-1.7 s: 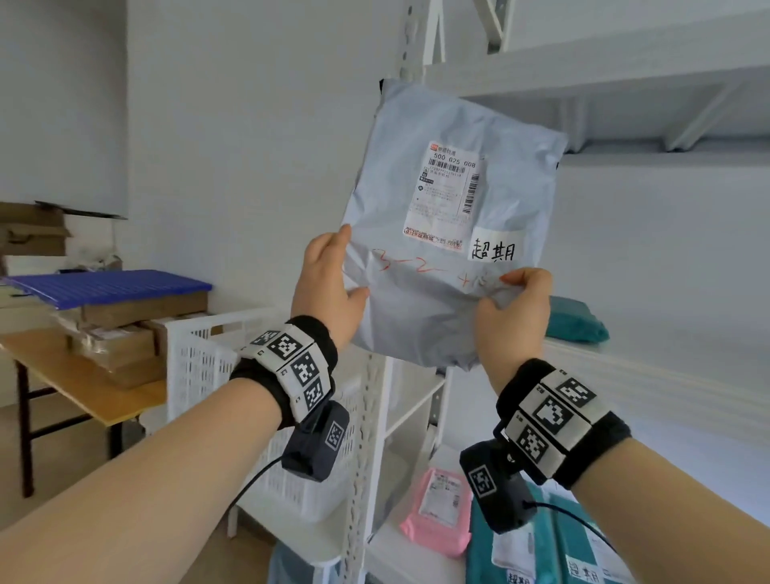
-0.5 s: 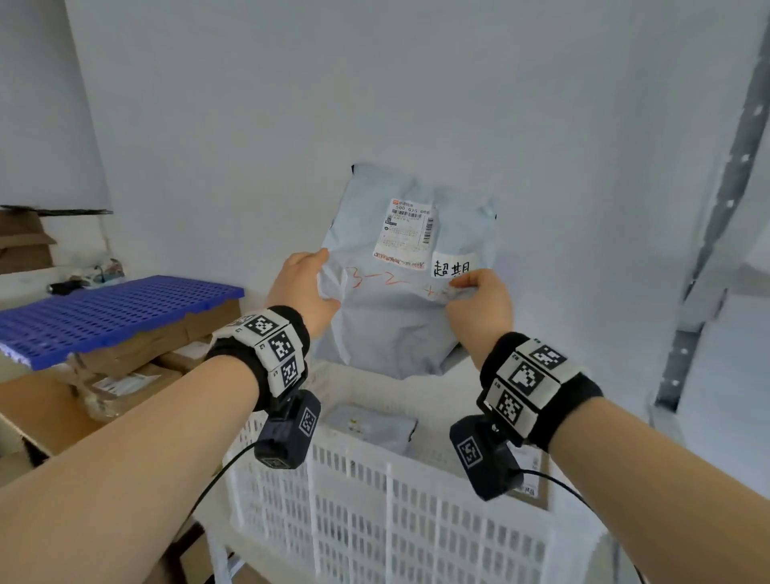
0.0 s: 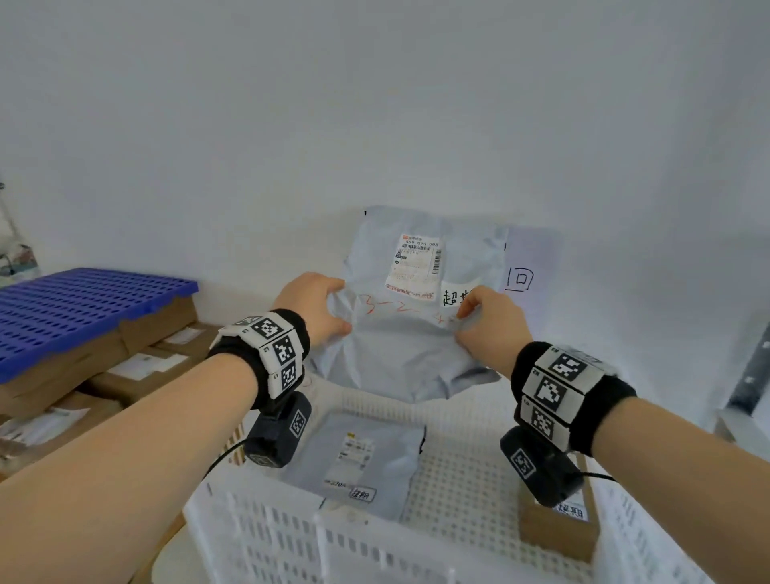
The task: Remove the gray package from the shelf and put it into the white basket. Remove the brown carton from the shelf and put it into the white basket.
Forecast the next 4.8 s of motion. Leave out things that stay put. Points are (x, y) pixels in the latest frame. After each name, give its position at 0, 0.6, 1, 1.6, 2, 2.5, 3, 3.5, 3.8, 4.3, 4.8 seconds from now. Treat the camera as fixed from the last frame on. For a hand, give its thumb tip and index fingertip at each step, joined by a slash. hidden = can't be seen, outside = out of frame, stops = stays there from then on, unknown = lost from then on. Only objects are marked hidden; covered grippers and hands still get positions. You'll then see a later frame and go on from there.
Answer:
gray plastic mailer package: (415, 303) (337, 358) (342, 400) (341, 449) (346, 451) (347, 450) (349, 453) (351, 450) (332, 446) stops
left hand: (350, 325)/(340, 282) (313, 389)/(318, 386) (301, 435)/(300, 433) (294, 483)/(295, 471) (341, 506)/(350, 438) (337, 513)/(353, 439) (340, 517)/(355, 445) (339, 507)/(355, 445) (355, 446)/(354, 426) (369, 361)/(368, 369) (430, 330)/(431, 343)
right hand: (462, 318)/(457, 313) (411, 414)/(405, 413) (398, 472)/(391, 471) (373, 491)/(386, 475) (362, 525)/(381, 458) (358, 526)/(380, 459) (358, 531)/(380, 463) (360, 523)/(380, 464) (382, 454)/(400, 446) (393, 354)/(401, 359) (477, 331)/(475, 340)

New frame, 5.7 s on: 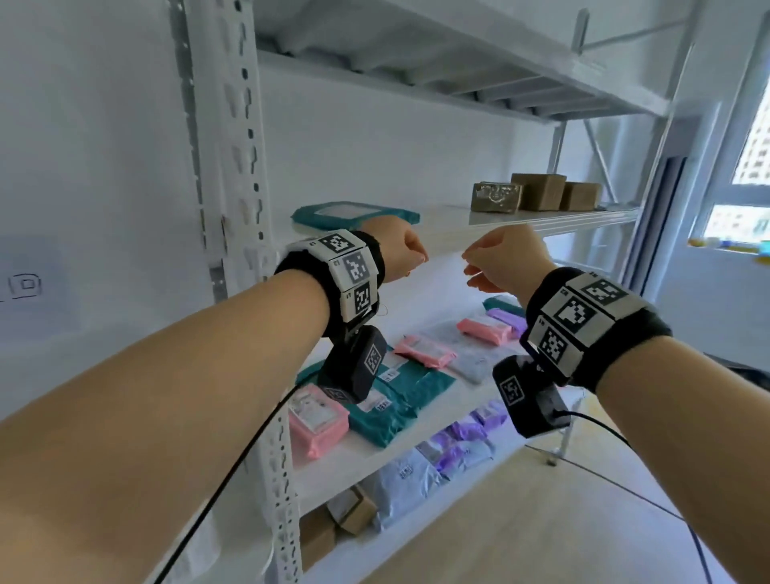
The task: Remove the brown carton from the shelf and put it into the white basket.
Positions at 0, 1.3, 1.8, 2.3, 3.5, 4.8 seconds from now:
brown carton with glossy tape: (496, 197) (496, 197) (496, 197) (496, 204) (430, 168) (422, 151)
left hand: (421, 250)/(427, 259) (527, 167)/(510, 169) unknown
right hand: (474, 254)/(466, 260) (543, 171)/(547, 174) (525, 173)/(526, 178) (529, 180)/(521, 186) (469, 186)/(468, 172) (462, 169)/(455, 140)

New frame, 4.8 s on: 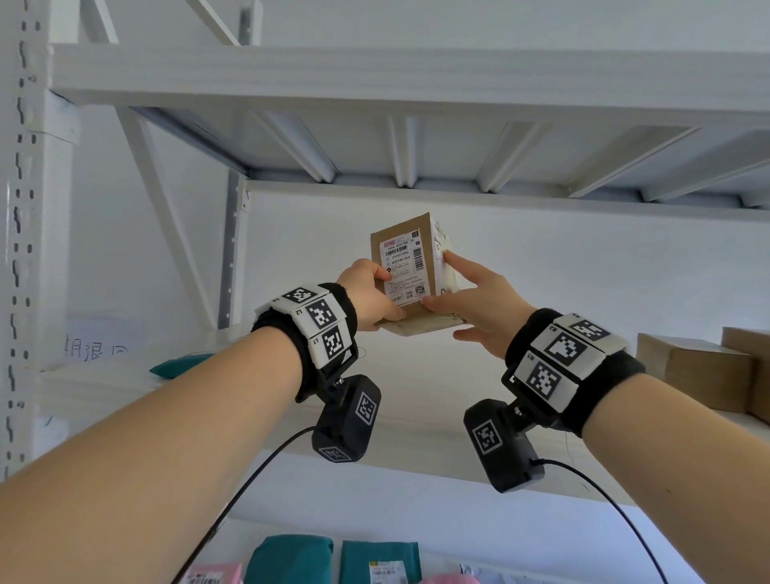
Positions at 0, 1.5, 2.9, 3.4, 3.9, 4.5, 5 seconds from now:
brown carton with glossy tape: (415, 273) (438, 255) (390, 351) (360, 347) (359, 344) (371, 339) (364, 340)
left hand: (403, 317)/(388, 277) (434, 289)/(424, 265) (377, 305)/(373, 319) (323, 322)/(321, 336) (313, 327)/(303, 327) (343, 313)/(327, 321) (336, 321)/(315, 329)
right hand: (420, 305)/(443, 256) (457, 285)/(467, 270) (394, 317)/(404, 328) (372, 333)/(377, 333) (377, 325)/(378, 313) (380, 299)/(373, 298) (372, 309)/(384, 285)

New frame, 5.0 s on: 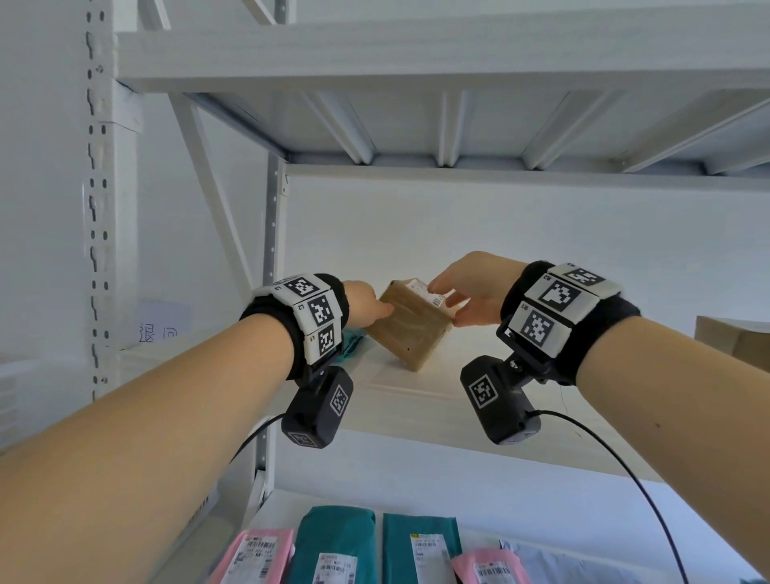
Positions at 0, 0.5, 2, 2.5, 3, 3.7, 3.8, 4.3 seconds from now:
brown carton with glossy tape: (411, 323) (401, 333) (365, 325) stops
small brown carton with white label: (735, 338) (735, 338) (735, 338) (735, 338) (706, 311) (686, 246) (687, 243) (658, 242)
left hand: (391, 303)/(368, 311) (375, 323)/(357, 329) outside/(742, 313) outside/(768, 325) (760, 295)/(726, 296) (719, 283)/(678, 252) (720, 279)/(675, 245) (666, 275)/(623, 241)
right hand: (430, 291)/(437, 267) (408, 306)/(410, 293) unknown

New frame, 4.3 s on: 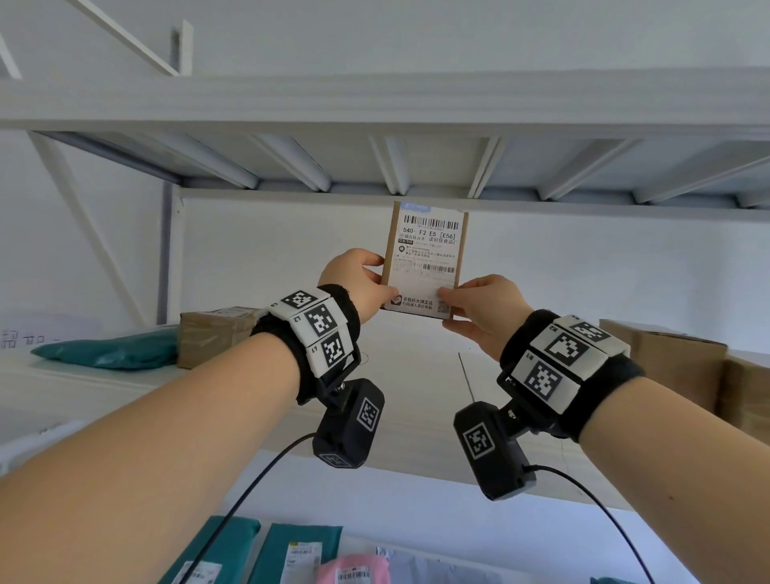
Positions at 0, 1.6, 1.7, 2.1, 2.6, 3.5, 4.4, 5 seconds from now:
small brown carton with white label: (425, 260) (332, 355) stops
brown carton with blue-outlined sticker: (671, 361) (671, 361) (671, 361) (671, 361) (684, 377) (613, 294) (560, 249) (301, 253)
left hand: (398, 288)/(379, 259) (364, 298)/(372, 289) (396, 299)/(405, 289) (585, 315)/(569, 304) (670, 317)/(634, 329) (587, 297)/(554, 266) (526, 302)/(495, 231) (255, 342)/(232, 232)

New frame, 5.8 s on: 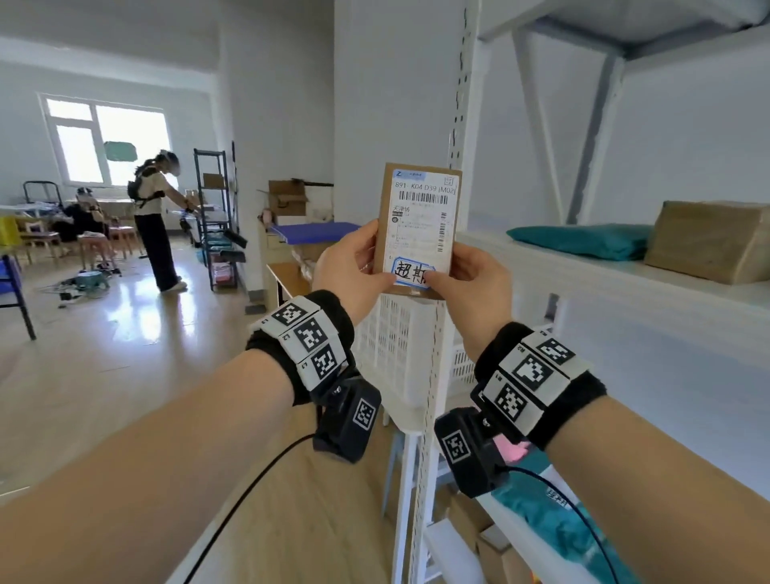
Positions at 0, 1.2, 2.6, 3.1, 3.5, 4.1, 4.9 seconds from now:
brown carton with blue-outlined sticker: (417, 230) (382, 229) (445, 314) (451, 324) (449, 320) (448, 318) (438, 307)
left hand: (394, 279)/(385, 220) (374, 240)/(381, 227) (443, 325)/(448, 326) (447, 333)/(454, 333) (447, 332)/(454, 333) (447, 332)/(455, 333) (466, 284)/(472, 287)
right hand: (427, 272)/(437, 244) (397, 244)/(397, 236) (454, 322)/(456, 327) (456, 337)/(471, 344) (465, 340)/(474, 344) (462, 343)/(476, 343) (468, 289)/(471, 294)

